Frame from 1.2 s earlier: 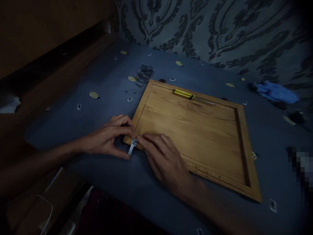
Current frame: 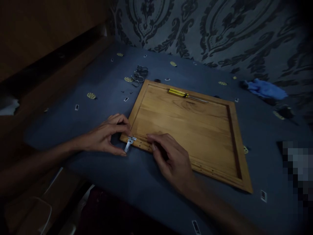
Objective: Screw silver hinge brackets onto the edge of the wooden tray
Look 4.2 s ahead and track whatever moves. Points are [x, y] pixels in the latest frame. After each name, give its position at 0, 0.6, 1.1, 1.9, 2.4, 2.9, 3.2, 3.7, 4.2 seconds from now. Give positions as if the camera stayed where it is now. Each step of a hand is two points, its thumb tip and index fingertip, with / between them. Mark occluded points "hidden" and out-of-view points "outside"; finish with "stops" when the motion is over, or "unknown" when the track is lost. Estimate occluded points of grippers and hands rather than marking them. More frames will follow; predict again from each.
yellow and black screwdriver: [185, 95] [185, 95] [185, 95] [185, 95] [186, 93] [182, 96] [183, 105] [159, 118] [154, 120]
left hand: [128, 157]/[130, 139] [129, 157]/[130, 139] [128, 158]/[130, 139] [122, 151]/[127, 136] [121, 147]/[125, 133] [129, 155]/[129, 139] [129, 157]/[130, 139] stops
right hand: [154, 144]/[144, 139] [152, 145]/[142, 141] [152, 146]/[142, 142] [162, 151]/[152, 148] [181, 103]/[186, 93] [179, 101]/[180, 98] [161, 107]/[171, 99] [139, 119]/[148, 116] [137, 120]/[145, 119]

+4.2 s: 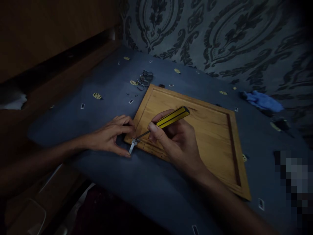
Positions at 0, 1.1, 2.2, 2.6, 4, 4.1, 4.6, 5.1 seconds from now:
yellow and black screwdriver: [161, 123] [144, 120] [151, 118] [149, 119] [151, 120] [151, 120] [148, 121] [147, 124]
left hand: [134, 159]/[132, 142] [134, 157]/[138, 139] [133, 158]/[131, 141] [133, 158]/[132, 141] [134, 158]/[131, 141] [134, 158]/[131, 141] [135, 158]/[133, 140] [134, 159]/[134, 141]
right hand: [146, 122]/[153, 122] [125, 126]/[137, 118] [137, 117]/[153, 123] [135, 120]/[148, 123] [133, 119]/[148, 121] [133, 119]/[147, 122] [130, 127]/[141, 126] [129, 131]/[138, 126]

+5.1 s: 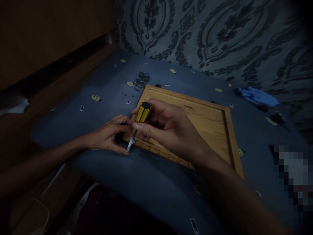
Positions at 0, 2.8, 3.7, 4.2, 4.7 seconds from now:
yellow and black screwdriver: [140, 120] [141, 120] [162, 103] hidden [187, 147]
right hand: [124, 127]/[133, 123] [127, 125]/[138, 127] [140, 107]/[154, 110] unknown

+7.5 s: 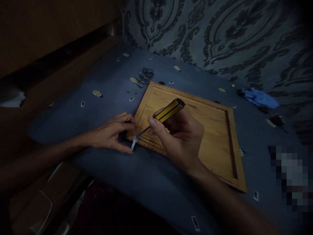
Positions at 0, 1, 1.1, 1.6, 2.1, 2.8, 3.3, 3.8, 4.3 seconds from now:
yellow and black screwdriver: [158, 118] [151, 120] [152, 121] [156, 119] [153, 121] [151, 122] [155, 120] [153, 122] [151, 120]
right hand: [145, 117]/[155, 123] [137, 126]/[144, 127] [135, 127]/[146, 127] [144, 119]/[152, 125] [138, 125]/[149, 127] [133, 126]/[147, 131] [140, 123]/[150, 129] [138, 125]/[146, 127] [140, 125]/[148, 126]

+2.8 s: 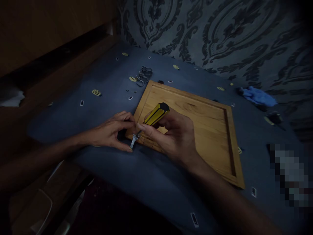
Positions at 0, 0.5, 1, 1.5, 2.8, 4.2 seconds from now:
right hand: [132, 124]/[145, 128] [139, 121]/[149, 127] [137, 123]/[145, 125] [139, 123]/[147, 124] [135, 128]/[142, 119] [137, 124]/[147, 127]

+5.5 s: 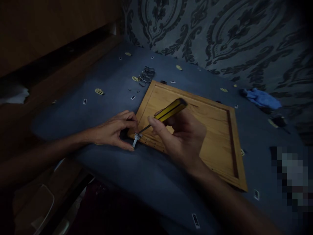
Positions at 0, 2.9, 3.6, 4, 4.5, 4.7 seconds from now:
yellow and black screwdriver: [160, 117] [144, 119] [167, 115] [158, 118] [154, 119] [154, 120]
right hand: [146, 116]/[157, 125] [137, 124]/[147, 129] [149, 114]/[162, 123] [144, 119]/[152, 125] [141, 122]/[149, 125] [140, 123]/[142, 118]

